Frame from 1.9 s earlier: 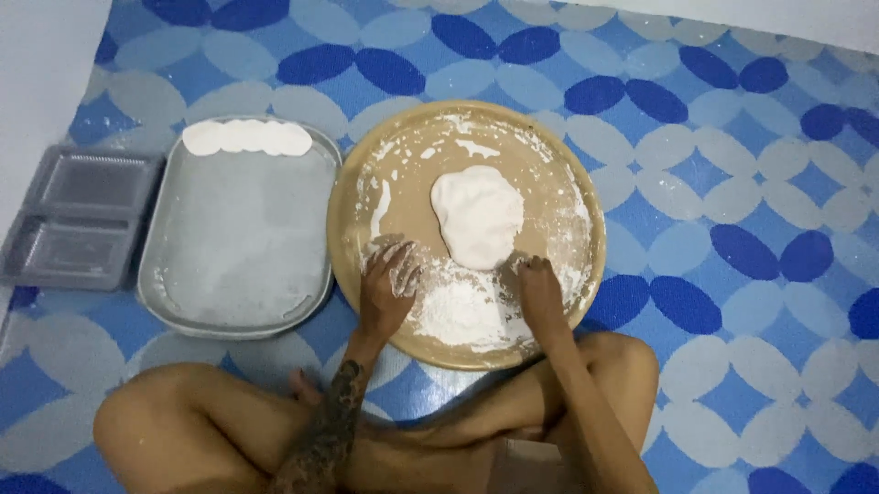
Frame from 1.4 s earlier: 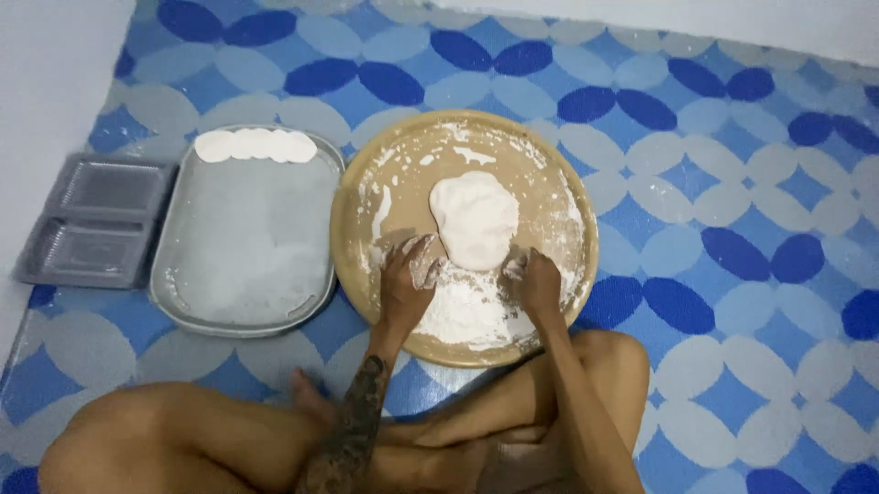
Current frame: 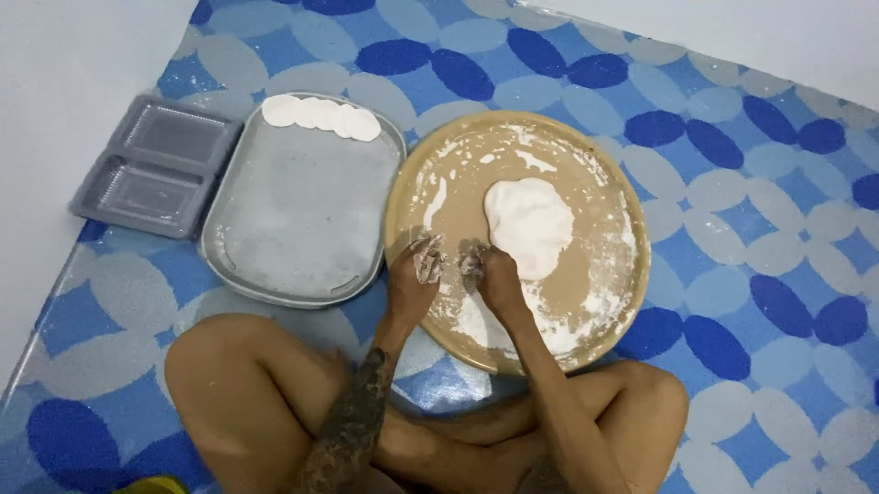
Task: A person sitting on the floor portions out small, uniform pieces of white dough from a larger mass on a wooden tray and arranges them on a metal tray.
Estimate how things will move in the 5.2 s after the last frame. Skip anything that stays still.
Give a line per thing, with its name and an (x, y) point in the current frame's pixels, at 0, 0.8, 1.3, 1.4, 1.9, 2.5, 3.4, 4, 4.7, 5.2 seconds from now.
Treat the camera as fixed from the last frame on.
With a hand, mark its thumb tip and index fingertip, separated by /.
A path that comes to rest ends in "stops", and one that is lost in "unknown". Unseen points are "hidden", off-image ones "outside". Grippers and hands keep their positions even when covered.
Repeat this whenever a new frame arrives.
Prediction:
right hand: (479, 276)/(478, 265) (474, 274)/(481, 267) (473, 274)/(479, 257) (478, 275)/(485, 260) (476, 279)/(476, 275) (464, 269)/(485, 259) (461, 275)/(474, 262) (477, 256)/(479, 241) (483, 272)/(485, 258) (481, 258)/(481, 258)

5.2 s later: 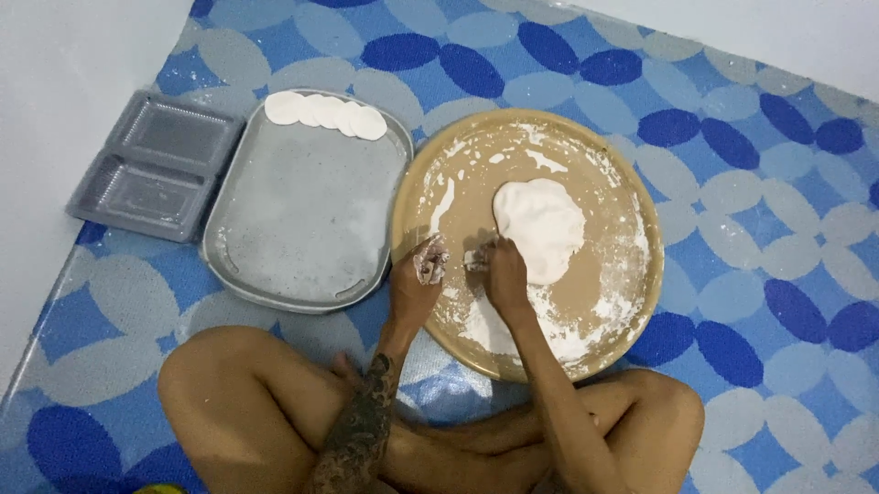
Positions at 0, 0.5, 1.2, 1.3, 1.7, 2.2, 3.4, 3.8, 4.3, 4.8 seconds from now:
small piece of white dough: (471, 258) (478, 258) (473, 270) (469, 267) (473, 264) (475, 275) (472, 279) (474, 276) (472, 281) (473, 273)
left hand: (442, 264)/(437, 241) (441, 263)/(437, 242) (443, 263)/(437, 241) (442, 264)/(438, 243) (442, 267)/(439, 247) (466, 286)/(462, 253) (462, 304)/(459, 282) (456, 299)/(462, 282) (455, 292)/(464, 280) (464, 288)/(459, 267)
right hand: (484, 257)/(484, 258) (473, 278)/(483, 257) (486, 272)/(481, 271) (476, 277)/(476, 267) (471, 279)/(480, 269) (493, 289)/(495, 281) (494, 295)/(498, 285) (492, 292)/(497, 278) (497, 292)/(498, 273) (495, 291)/(491, 290)

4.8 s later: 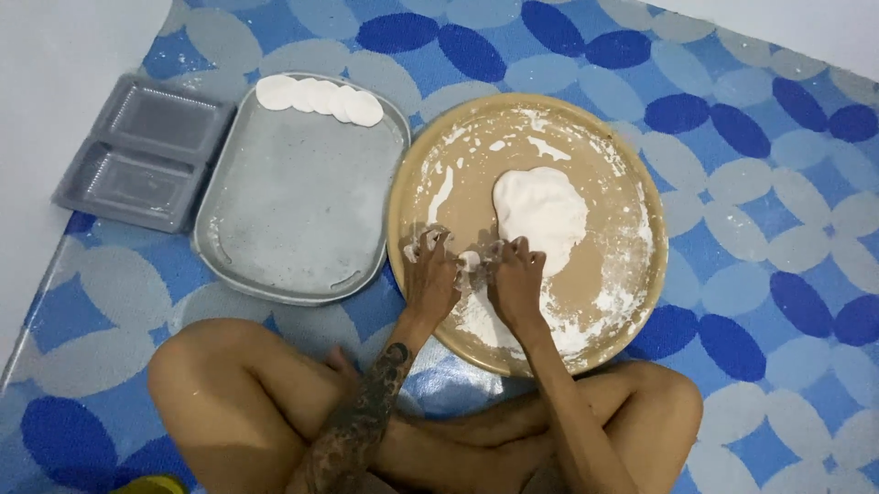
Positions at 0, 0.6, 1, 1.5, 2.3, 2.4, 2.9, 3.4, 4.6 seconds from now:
small piece of white dough: (470, 261) (469, 268) (467, 271) (469, 265) (526, 290) (528, 289) (507, 281) (512, 287) (515, 292)
left hand: (460, 276)/(456, 254) (458, 292)/(461, 262) (453, 301)/(456, 265) (436, 273)/(442, 247) stops
right hand: (492, 279)/(488, 277) (493, 271)/(489, 265) (492, 280)/(490, 262) (486, 277)/(484, 260) (536, 311)/(532, 300) (536, 309)/(532, 297) (515, 301)/(513, 285) (518, 303)/(519, 296) (520, 310)/(520, 290)

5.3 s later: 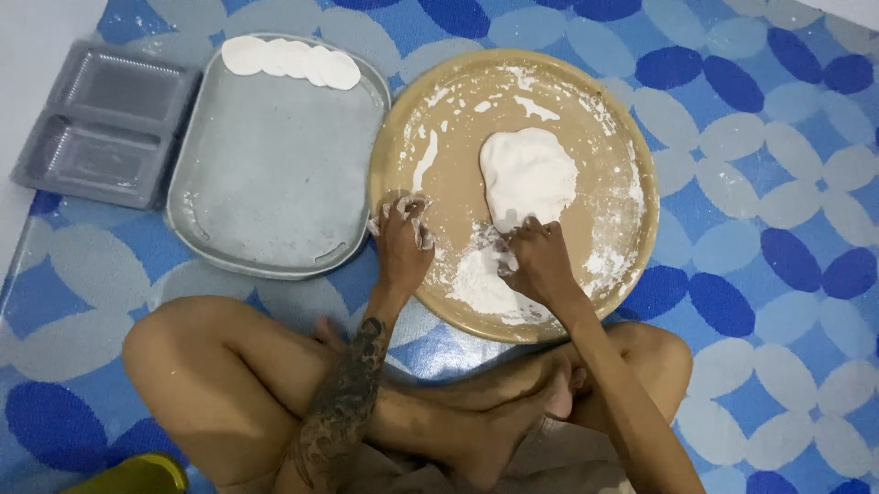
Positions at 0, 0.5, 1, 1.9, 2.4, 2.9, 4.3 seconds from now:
small piece of white dough: (503, 255) (498, 253) (494, 235) stops
left hand: (425, 236)/(424, 209) (424, 232)/(426, 207) (477, 252)/(477, 230) (480, 245)/(473, 227) (478, 249)/(471, 223) (475, 249)/(469, 222) (479, 249)/(463, 208)
right hand: (500, 267)/(504, 246) (497, 267)/(502, 245) (504, 256)/(511, 237) (499, 256)/(502, 241) (495, 255)/(500, 240) (501, 257)/(506, 244) (498, 247)/(504, 233)

